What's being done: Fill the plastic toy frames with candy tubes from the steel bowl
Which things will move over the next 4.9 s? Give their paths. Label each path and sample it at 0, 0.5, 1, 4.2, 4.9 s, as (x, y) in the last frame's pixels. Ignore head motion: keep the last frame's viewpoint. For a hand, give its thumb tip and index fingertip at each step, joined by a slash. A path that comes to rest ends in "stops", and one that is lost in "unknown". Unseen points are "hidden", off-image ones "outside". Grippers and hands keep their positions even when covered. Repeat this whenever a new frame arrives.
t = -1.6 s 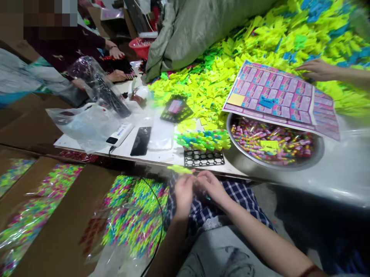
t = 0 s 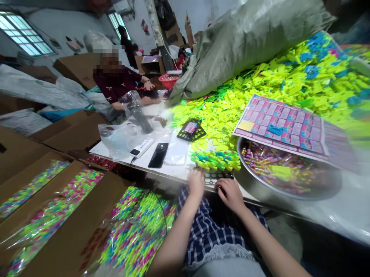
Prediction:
pink plastic toy frame: hidden hidden hidden (232, 197) (213, 203)
red candy tube: hidden hidden hidden (269, 193) (246, 195)
left hand: (204, 173)/(203, 175) (197, 178)/(201, 175) (198, 177)/(202, 176) (211, 208)/(206, 189) (219, 201)/(214, 196)
right hand: (219, 188)/(216, 187) (237, 195)/(231, 191) (279, 173)/(279, 170) (254, 161)/(247, 161) (243, 203)/(240, 201)

